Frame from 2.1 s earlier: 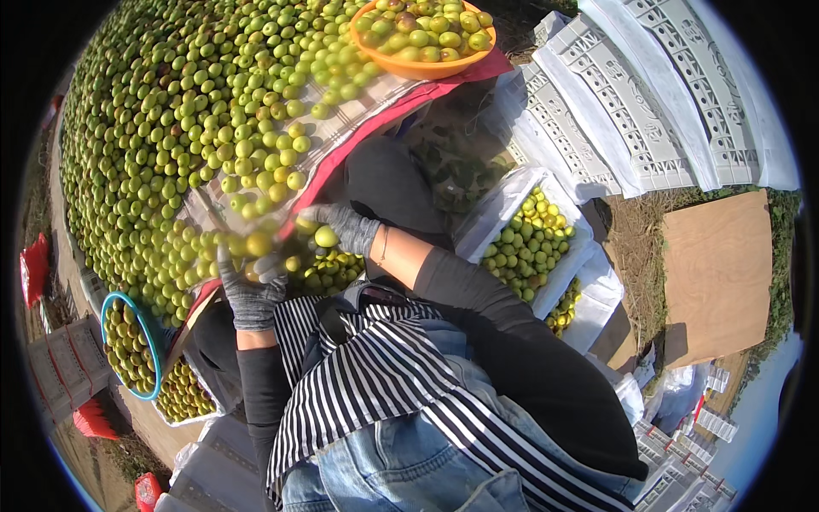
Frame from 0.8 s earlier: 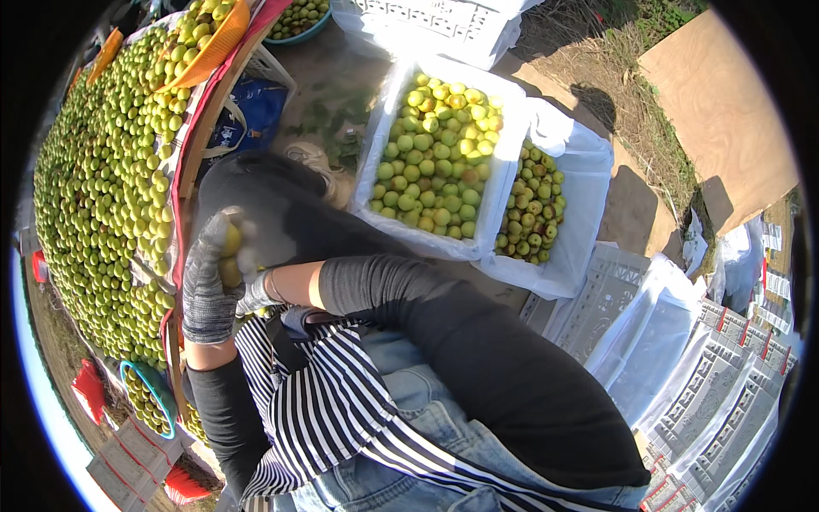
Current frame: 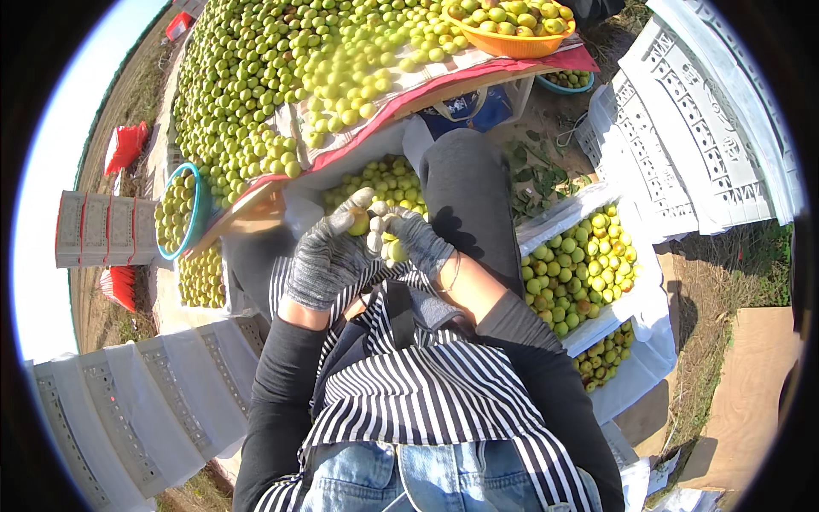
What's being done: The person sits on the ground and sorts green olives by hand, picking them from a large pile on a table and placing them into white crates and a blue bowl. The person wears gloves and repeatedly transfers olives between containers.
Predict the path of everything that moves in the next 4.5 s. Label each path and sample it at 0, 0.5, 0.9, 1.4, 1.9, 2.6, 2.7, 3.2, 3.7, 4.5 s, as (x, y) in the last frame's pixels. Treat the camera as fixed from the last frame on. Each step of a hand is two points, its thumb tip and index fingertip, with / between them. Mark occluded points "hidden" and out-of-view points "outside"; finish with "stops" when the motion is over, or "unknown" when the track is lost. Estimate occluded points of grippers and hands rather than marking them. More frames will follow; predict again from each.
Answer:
yellow-green olive: hidden (397, 213) (381, 221) (343, 280) (339, 291) (337, 296) (341, 296) (350, 303) (353, 297) (400, 255)
green olive: (397, 251) (413, 236) (400, 236) (366, 286) (371, 264) (379, 276) (386, 272) (371, 272) (378, 281) (422, 270)
left hand: (346, 214)/(370, 199) (236, 353)/(246, 353) (278, 421)/(284, 413) (300, 305)/(318, 281) (319, 288)/(341, 270) (320, 282)/(346, 286) (324, 283)/(349, 285) (342, 287)/(352, 286) (338, 283)/(353, 275) (371, 268)/(388, 249)
right hand: (379, 213)/(377, 221) (404, 187)/(378, 206) (389, 194)/(365, 207) (349, 296)/(333, 259) (379, 247)/(362, 241) (373, 290)/(372, 271) (375, 284)/(377, 273) (381, 260)/(365, 258) (385, 296)/(372, 273) (409, 271)/(417, 239)

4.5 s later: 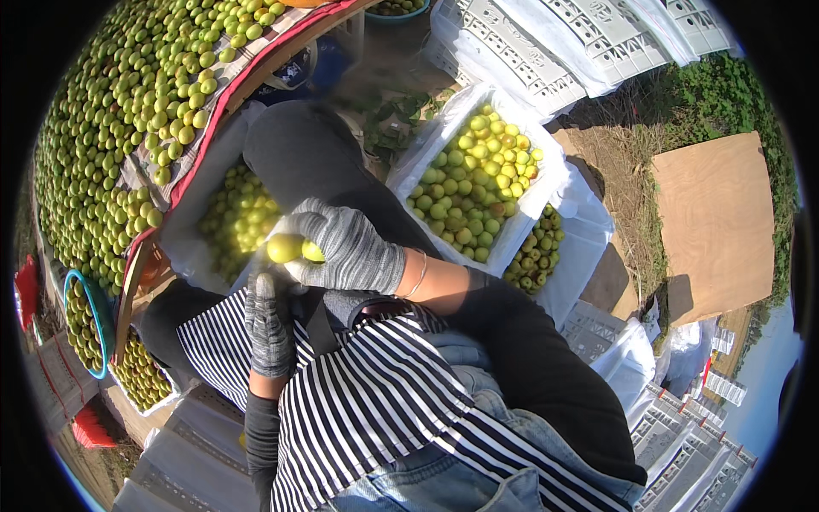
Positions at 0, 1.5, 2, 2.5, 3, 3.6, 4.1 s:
left hand: (262, 277)/(272, 249) (220, 347)/(224, 315) (298, 463)/(298, 460) (145, 281)/(133, 271) (197, 160)/(182, 162) (329, 241)/(309, 197) (328, 235)/(320, 206)
right hand: (301, 259)/(293, 223) (274, 329)/(232, 295) (282, 305)/(260, 295) (395, 136)/(386, 112) (365, 149)/(358, 131) (402, 185)/(403, 167) (475, 217)/(495, 202)

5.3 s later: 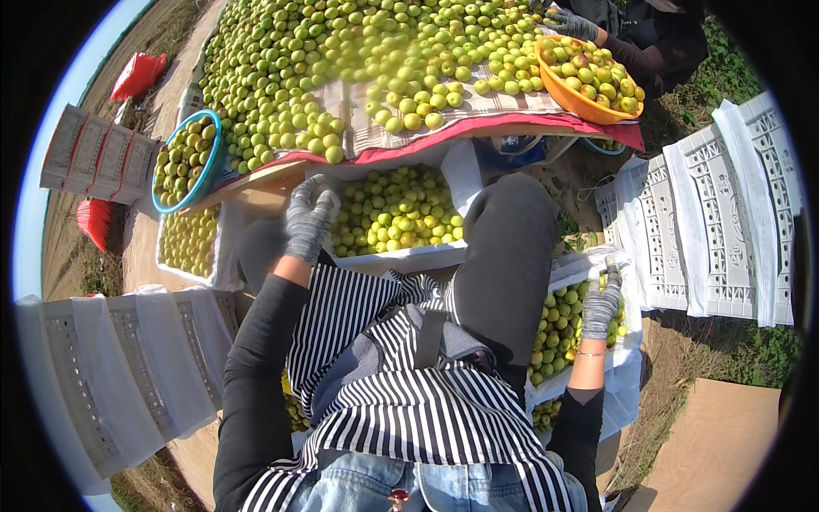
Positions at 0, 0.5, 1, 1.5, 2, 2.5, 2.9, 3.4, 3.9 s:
left hand: (328, 194)/(322, 178) (308, 147)/(296, 140) (334, 151)/(317, 131) (355, 148)/(348, 132) (324, 135)/(314, 120) (335, 142)/(310, 126) (323, 136)/(308, 120) (270, 134)/(247, 142) (361, 109)/(337, 102)
right hand: (592, 269)/(606, 258) (447, 123)/(463, 97) (410, 140)/(415, 104) (402, 145)/(395, 134) (409, 103)/(412, 78) (390, 107)/(380, 96) (383, 113)/(372, 106) (475, 102)/(472, 94) (465, 114)/(463, 84)

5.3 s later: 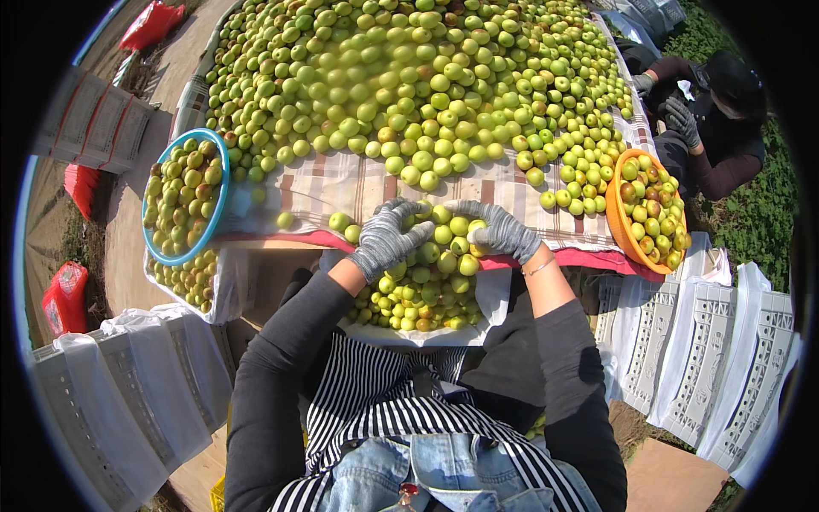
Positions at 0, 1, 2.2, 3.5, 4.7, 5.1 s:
left hand: (428, 227)/(420, 207) (491, 160)/(479, 135) (415, 213)/(409, 190) (439, 263)/(426, 234) (463, 167)/(447, 136) (338, 139)/(326, 126)
right hand: (471, 238)/(449, 209) (533, 186)/(546, 161) (470, 227)/(451, 201) (490, 233)/(475, 211) (509, 192)/(515, 166) (510, 195)/(516, 170)

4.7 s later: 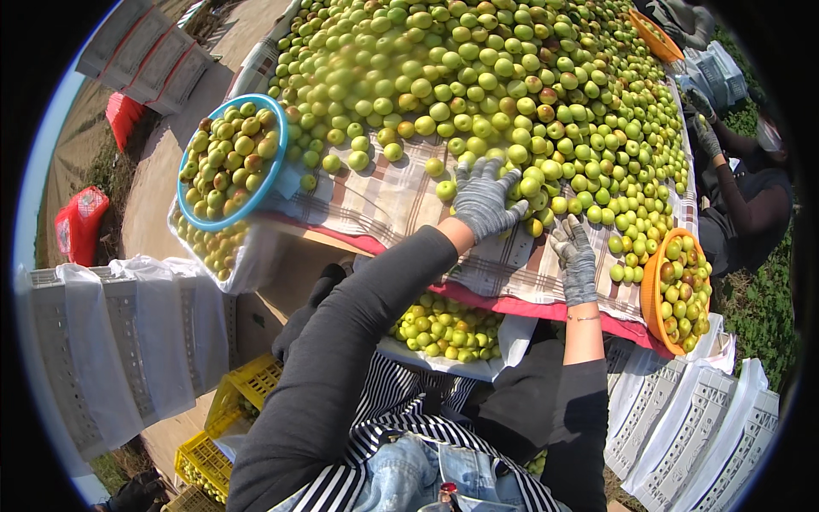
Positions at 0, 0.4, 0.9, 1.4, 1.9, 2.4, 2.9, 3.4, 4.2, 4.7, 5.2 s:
handful of red-blotched olives: hidden hidden hidden (444, 263) (472, 265) (457, 263) (444, 261) (457, 271) (429, 240) (434, 231) (466, 243)
left hand: (523, 207)/(514, 172) (406, 145)/(396, 128) (413, 188)/(409, 168) (439, 237)/(455, 249) (463, 251)/(487, 234) (460, 245)/(467, 249) (437, 218)/(447, 243) (455, 228)/(492, 238) (419, 198)/(440, 214) (423, 190)/(449, 208) (454, 200)/(494, 218)
right hand: (557, 241)/(568, 216) (557, 244)/(568, 220) (565, 255)/(572, 232) (542, 238)/(526, 234) (476, 279)/(485, 253) (510, 255)/(512, 245) (511, 203)/(513, 197) (490, 242)/(488, 210) (536, 204)/(526, 179) (520, 170)/(534, 155) (519, 206)/(517, 186)

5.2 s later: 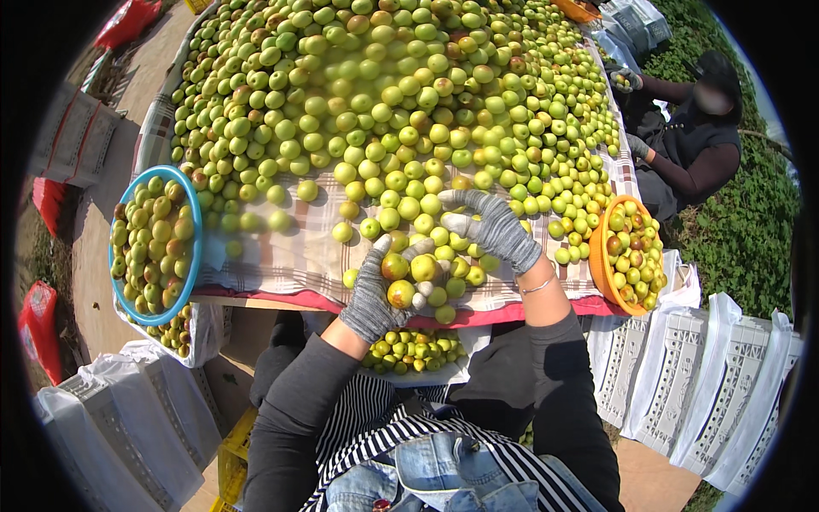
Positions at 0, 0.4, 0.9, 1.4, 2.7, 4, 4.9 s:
handful of red-blotched olives: (404, 275) (392, 260) (385, 248) (394, 254) (402, 260) (113, 296) hidden
left hand: (382, 235)/(426, 241) (365, 229)/(406, 227) (349, 224)/(389, 208) (417, 257)/(416, 224) (372, 222)/(423, 215) (88, 312)/(95, 279) (108, 272)/(111, 264)
right hand: (449, 223)/(443, 201) (440, 194)/(446, 181) (445, 151)/(451, 129) (433, 255)/(429, 215) (422, 252)/(413, 212) (436, 258)/(429, 245) (441, 267)/(436, 258)

